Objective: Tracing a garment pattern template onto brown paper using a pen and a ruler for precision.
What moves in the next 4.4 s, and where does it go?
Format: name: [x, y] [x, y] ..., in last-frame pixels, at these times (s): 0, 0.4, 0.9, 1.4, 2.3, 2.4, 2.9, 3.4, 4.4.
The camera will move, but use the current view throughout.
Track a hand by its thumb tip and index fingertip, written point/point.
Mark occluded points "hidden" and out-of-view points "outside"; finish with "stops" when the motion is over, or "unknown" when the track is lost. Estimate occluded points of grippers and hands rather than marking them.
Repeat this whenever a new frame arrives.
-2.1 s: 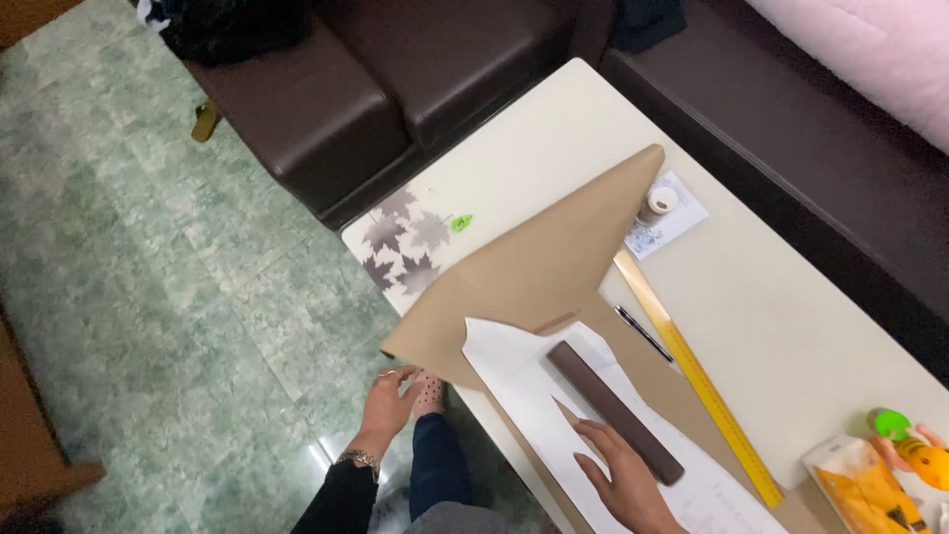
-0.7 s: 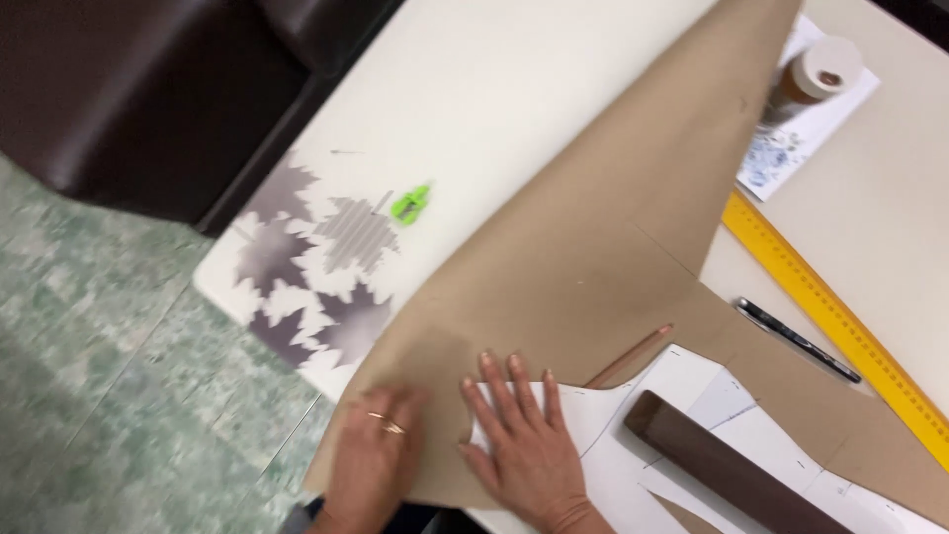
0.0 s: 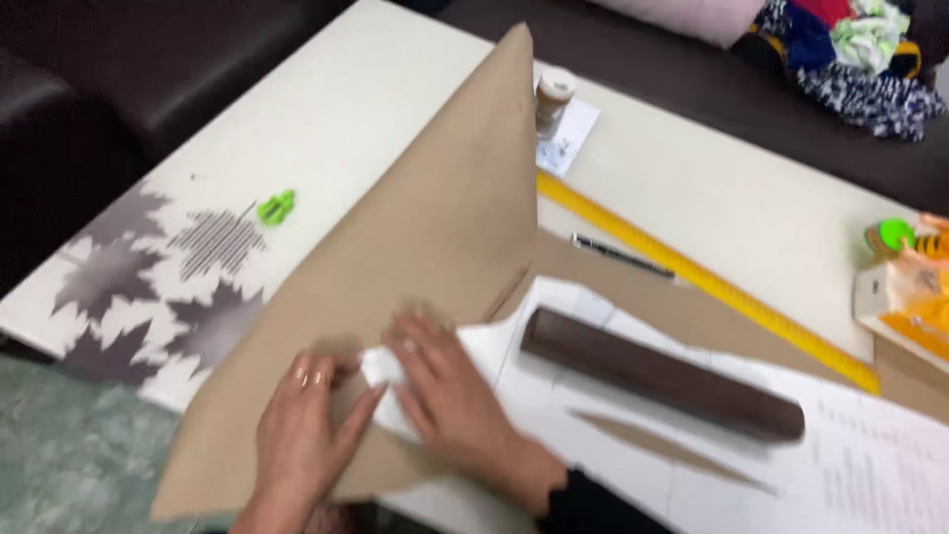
long dark brown weight block: [660, 375] [660, 375] [660, 375] [645, 372] [743, 240] [737, 240] stops
reddish-brown pencil: [507, 294] [596, 288] [763, 277] [718, 349] [794, 211] [784, 212] [752, 229] [681, 240] [697, 252]
black pen: [623, 257] [623, 257] [623, 257] [623, 257] [623, 257] [623, 257] [623, 257] [623, 257] [736, 309]
left hand: [379, 391]/[353, 375] [369, 409]/[349, 380] [371, 413]/[352, 379] [575, 488]/[568, 403] [548, 478]/[579, 405] [554, 466]/[581, 408] [580, 498]/[590, 406] stops
right hand: [396, 390]/[385, 340] [508, 314]/[489, 303] [753, 286]/[745, 274] [680, 425]/[689, 376] [756, 261]/[772, 230] [749, 260]/[763, 231] [757, 265]/[740, 249] [694, 272]/[679, 256] [748, 323]/[739, 292]

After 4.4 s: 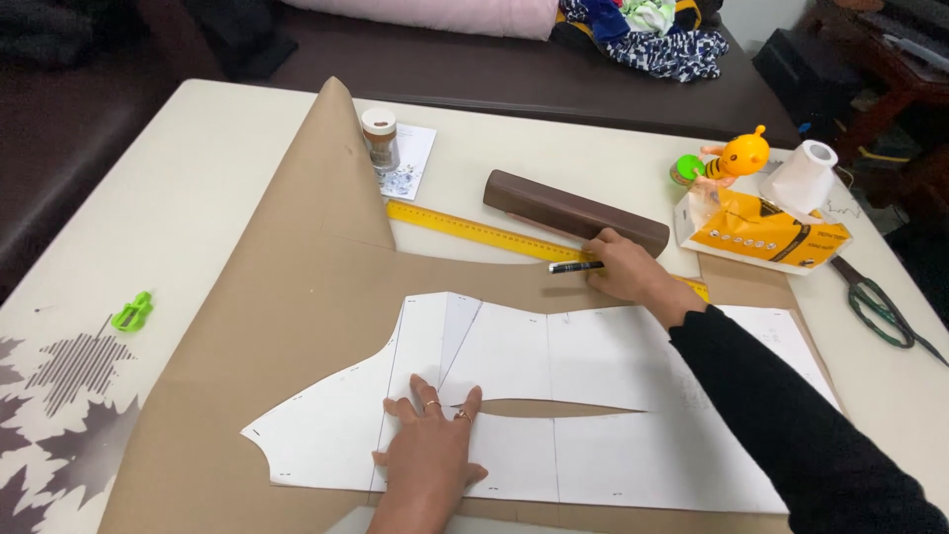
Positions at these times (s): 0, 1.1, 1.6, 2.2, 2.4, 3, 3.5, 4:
yellow ruler: [546, 251] [669, 318] [682, 340] stops
black pen: [586, 266] [762, 418] [754, 431] stops
left hand: [482, 471]/[474, 391] [414, 465]/[391, 409] [315, 404]/[267, 388] [299, 410]/[273, 396] [299, 412]/[275, 402] [293, 409]/[278, 401] [216, 398]/[258, 388] [447, 469]/[444, 477]
right hand: [591, 275]/[581, 252] [763, 444]/[756, 419] [760, 457]/[759, 469] [742, 444]/[757, 468] stops

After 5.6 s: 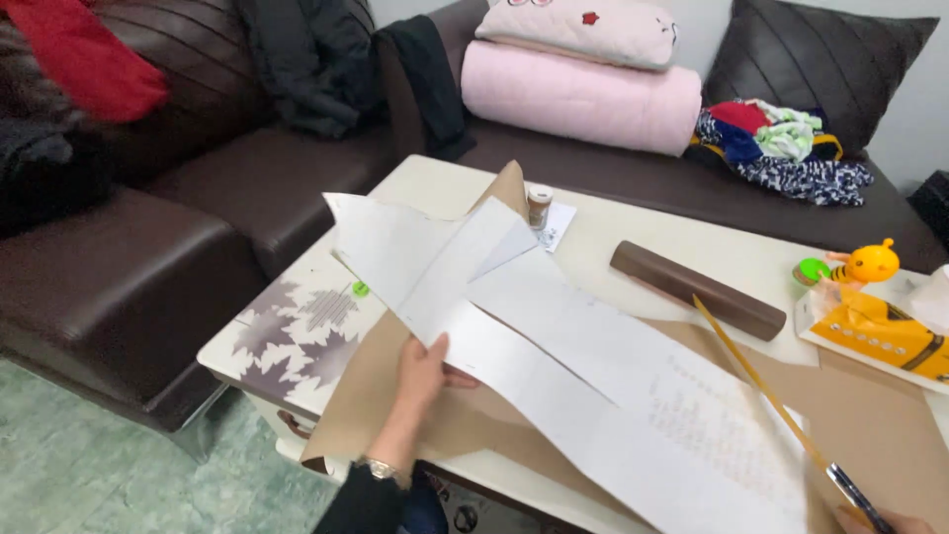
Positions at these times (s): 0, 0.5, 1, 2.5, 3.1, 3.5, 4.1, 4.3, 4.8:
white paper garment pattern template: [571, 356] [418, 295] [387, 266] [365, 295] stops
yellow ruler: hidden hidden [757, 414] [523, 385] [534, 354] [535, 355] [533, 350] [536, 356] [525, 377]
black pen: hidden hidden [851, 533] [626, 371] [656, 295] [731, 293] [653, 299] [679, 300] [764, 305]
black pen cap with silver rings: hidden hidden hidden hidden hidden hidden [635, 291] [622, 313] [622, 313]
left hand: [449, 331]/[448, 332] [345, 178]/[341, 177] [349, 118]/[349, 115] [531, 386]/[546, 359] [536, 385]/[553, 349] [532, 385]/[553, 351] [512, 400]/[544, 354] [526, 391]/[552, 352] [531, 390]/[548, 357]

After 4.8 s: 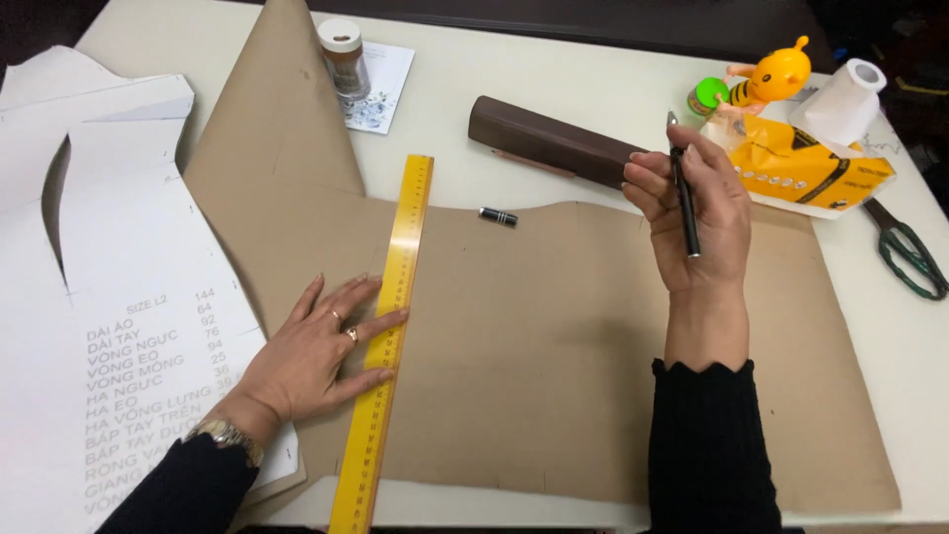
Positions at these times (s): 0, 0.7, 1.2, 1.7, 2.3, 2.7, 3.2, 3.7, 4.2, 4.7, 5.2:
yellow ruler: [381, 356] [374, 399] [377, 389] [373, 385] [377, 369] [380, 363] [384, 355] [387, 345] [384, 373] [391, 389] [391, 389]
black pen: [684, 190] outside outside outside [405, 477] [469, 334] [433, 314] [436, 314] [435, 311] [442, 312] [445, 311]
left hand: [393, 373]/[409, 314] [392, 382]/[404, 323] [394, 373]/[406, 315] [392, 365]/[403, 315] [390, 361]/[399, 309] [400, 360]/[401, 301] [408, 360]/[392, 299] [413, 364]/[395, 300] [405, 359]/[403, 302] [414, 410]/[410, 313] [395, 457]/[418, 325]
right hand: [685, 156]/[671, 129] outside outside outside outside/[360, 505] [440, 357]/[425, 319] [406, 334]/[391, 301] [410, 337]/[395, 301] [407, 350]/[398, 300] [414, 353]/[405, 302] [417, 351]/[411, 310]

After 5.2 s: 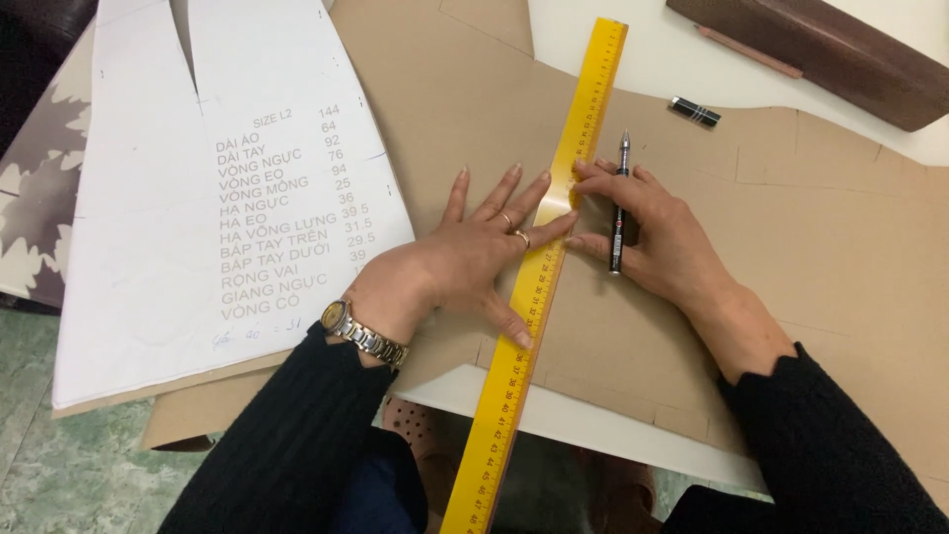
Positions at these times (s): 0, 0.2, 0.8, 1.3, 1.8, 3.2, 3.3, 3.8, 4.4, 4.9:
yellow ruler: [534, 282] [539, 280] [541, 276] [545, 268] [552, 241] [543, 279] [542, 281] [545, 281] [542, 289] [550, 274]
black pen: [620, 205] [620, 204] [622, 203] [621, 203] [622, 212] [712, 155] [706, 140] [659, 135] [665, 278] [714, 131]
left hand: [529, 354]/[577, 217] [540, 361]/[579, 216] [560, 365]/[581, 218] [559, 368]/[582, 217] [523, 359]/[593, 204] [544, 314]/[574, 225] [541, 307]/[572, 227] [548, 264]/[579, 218] [554, 259]/[581, 225] [556, 277]/[533, 229]
right hand: [573, 246]/[575, 196] [574, 245]/[576, 195] [577, 245]/[577, 192] [575, 242]/[577, 185] [574, 246]/[578, 192] [688, 132]/[659, 116] [675, 123]/[651, 118] [631, 134]/[622, 118] [633, 272]/[613, 265] [673, 136]/[668, 110]

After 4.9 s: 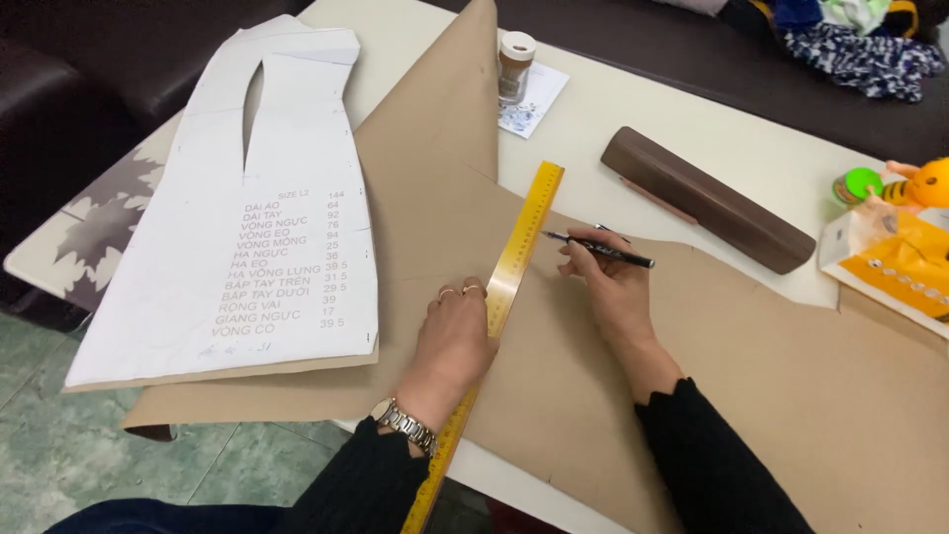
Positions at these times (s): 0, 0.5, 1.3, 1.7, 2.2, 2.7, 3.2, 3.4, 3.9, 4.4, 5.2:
yellow ruler: [482, 341] [408, 296] [389, 326] [397, 397] [397, 422] [399, 435] [399, 447] [399, 448] [418, 454] stops
black pen: [601, 248] [599, 259] [595, 260] [578, 274] [579, 272] [563, 290] [559, 289] [557, 289] [556, 277] stops
left hand: [485, 344]/[474, 304] [404, 341]/[395, 329] [380, 366]/[384, 368] [385, 433]/[384, 416] [379, 463]/[377, 413] [389, 464]/[386, 423] [387, 476]/[383, 434] [392, 476]/[387, 434] [413, 465]/[410, 421] [417, 455]/[416, 414] [414, 467]/[408, 424]
right hand: [572, 247]/[571, 230] [571, 252]/[568, 259] [565, 254]/[557, 260] [543, 278]/[541, 277] [544, 278]/[540, 282] [527, 305]/[525, 307] [524, 306]/[521, 310] [522, 307]/[522, 310] [528, 289]/[519, 292] [525, 288]/[518, 291] [521, 300]/[515, 306]

